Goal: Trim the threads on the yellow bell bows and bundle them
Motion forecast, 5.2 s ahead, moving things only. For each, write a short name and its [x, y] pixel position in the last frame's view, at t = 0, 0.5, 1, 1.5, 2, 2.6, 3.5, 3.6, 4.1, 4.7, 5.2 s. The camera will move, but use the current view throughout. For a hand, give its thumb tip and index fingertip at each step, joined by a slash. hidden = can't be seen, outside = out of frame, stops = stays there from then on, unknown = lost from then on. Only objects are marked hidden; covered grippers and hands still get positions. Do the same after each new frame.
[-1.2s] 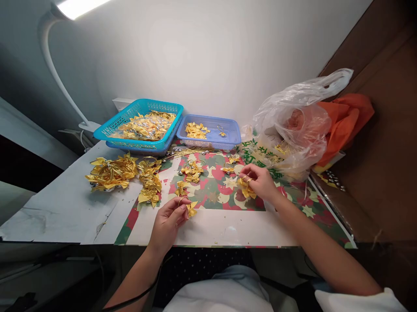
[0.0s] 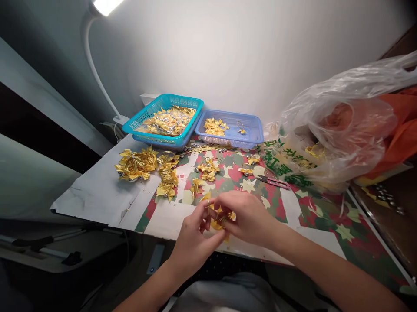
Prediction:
bunch of yellow bell bows with gold loops: [218, 218] [185, 239] [199, 220] [200, 222] [197, 217] [198, 220] [197, 223] [196, 228] [189, 222] [205, 207] [221, 192]
small cluster of yellow bell bows: [208, 169] [208, 169] [210, 169] [212, 169] [223, 168] [218, 177] [217, 181] [212, 180] [193, 203] hidden hidden
left hand: [226, 229]/[221, 206] [180, 234]/[195, 230] [190, 212]/[196, 204] [187, 209]/[201, 205] [193, 200]/[194, 192] [189, 199]/[192, 190] [198, 207]/[201, 210] [200, 209]/[202, 211] [190, 204]/[189, 200] [212, 192]/[210, 189] [230, 180]/[237, 173]
right hand: [225, 216]/[219, 217] [211, 182]/[213, 161] [220, 164]/[217, 163] [224, 164]/[217, 158] [223, 155]/[221, 156] [216, 172]/[215, 173] [219, 174]/[216, 175] [216, 177]/[213, 178] [198, 205]/[197, 206] [213, 195]/[217, 195] [233, 185]/[230, 182]

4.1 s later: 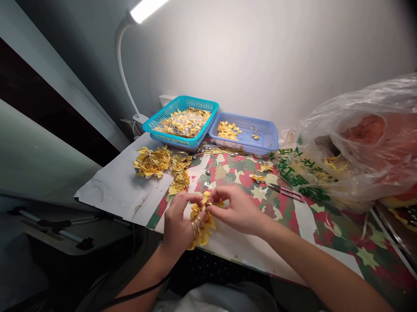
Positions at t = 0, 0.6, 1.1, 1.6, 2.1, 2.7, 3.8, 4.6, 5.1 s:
bunch of yellow bell bows with gold loops: [201, 225] [218, 211] [234, 198] [225, 191] [226, 195] [225, 207] [183, 224] stops
left hand: [201, 207]/[201, 203] [225, 197]/[223, 194] [243, 186]/[251, 179] [235, 171]/[234, 173] [237, 179]/[236, 175] [237, 205]/[245, 204] [190, 213]/[192, 204] [187, 211]/[189, 203] [186, 209]/[188, 203]
right hand: [210, 208]/[209, 210] [226, 200]/[229, 201] [246, 191]/[244, 188] [252, 189]/[254, 171] [252, 191]/[251, 179] [251, 189]/[252, 180] [186, 179]/[184, 160] [181, 182]/[178, 168] [186, 176]/[181, 176]

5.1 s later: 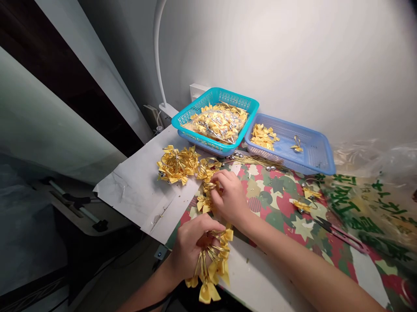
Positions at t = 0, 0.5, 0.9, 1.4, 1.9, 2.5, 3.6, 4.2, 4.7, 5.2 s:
bunch of yellow bell bows with gold loops: [211, 263] [211, 263] [211, 263] [211, 263] [213, 260] outside outside [294, 303] [287, 276] [280, 257]
long cluster of yellow bell bows: [206, 185] [203, 184] [201, 178] [202, 177] [222, 202] [309, 243] [315, 261] [304, 252] hidden hidden
left hand: [215, 236]/[222, 233] [216, 236]/[221, 232] [216, 235]/[221, 232] [215, 233]/[221, 231] [217, 234]/[219, 228] outside [311, 295]/[305, 282] [291, 276]/[314, 273] [274, 241]/[290, 237] [280, 234]/[289, 229]
right hand: [216, 189]/[210, 188] [201, 178]/[208, 164] [204, 174]/[211, 158] [210, 171]/[210, 158] [223, 193]/[218, 178] [310, 231]/[305, 216] [316, 262]/[318, 250] [296, 248]/[302, 240] [301, 256]/[299, 249] [296, 246]/[291, 238]

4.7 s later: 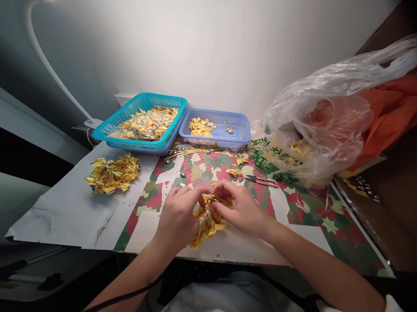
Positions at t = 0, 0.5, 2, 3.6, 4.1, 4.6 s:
bunch of yellow bell bows with gold loops: [207, 222] [205, 213] [195, 199] hidden hidden [207, 221]
round bundle of yellow bell bows: [113, 173] [113, 173] [113, 173] [106, 181] [111, 181] [129, 182]
left hand: [201, 204]/[209, 195] [208, 198]/[212, 191] [209, 186]/[213, 178] unknown
right hand: [215, 205]/[212, 201] [214, 200]/[208, 196] [210, 184]/[199, 174] [101, 170]/[103, 173] [115, 175]/[105, 175] [136, 176]/[128, 178]

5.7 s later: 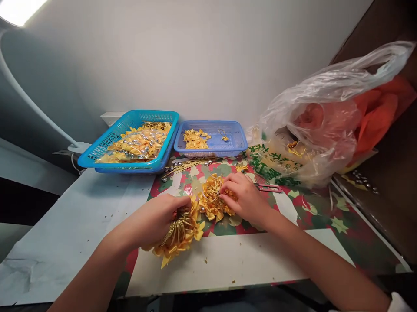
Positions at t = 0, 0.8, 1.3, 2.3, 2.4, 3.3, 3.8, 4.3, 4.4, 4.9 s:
bunch of yellow bell bows with gold loops: [179, 231] [182, 207] [183, 214] [157, 211] stops
left hand: [167, 217]/[179, 220] [182, 200]/[194, 191] [172, 201]/[192, 195] [159, 215]/[175, 192] [185, 213]/[195, 204] [215, 195]/[214, 193] [215, 193]/[215, 196] stops

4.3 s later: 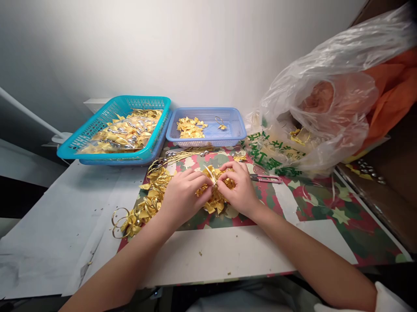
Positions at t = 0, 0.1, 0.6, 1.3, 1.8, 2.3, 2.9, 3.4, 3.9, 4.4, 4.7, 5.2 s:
round bundle of yellow bell bows: [214, 191] [214, 190] [213, 192] [214, 192] [211, 192] [207, 193] [223, 178] [212, 194] [216, 186] [210, 193] [211, 188] [213, 189]
left hand: [210, 185]/[210, 190] [209, 185]/[210, 189] [211, 186]/[211, 190] [200, 171]/[201, 179] [194, 167]/[185, 171] [224, 186]/[227, 200] [245, 213]/[253, 197] [244, 211]/[251, 214] [243, 213]/[252, 206] [241, 212]/[250, 213] [240, 208]/[247, 213] [234, 189]/[235, 198]
right hand: [219, 180]/[219, 186] [220, 180]/[220, 186] [217, 184]/[211, 187] [235, 169]/[224, 182] [231, 165]/[238, 183] [213, 185]/[222, 195] [183, 217]/[190, 213] [176, 174]/[171, 182] [160, 192]/[164, 176] [173, 183]/[176, 183] [171, 171]/[176, 173] [246, 160]/[253, 163]

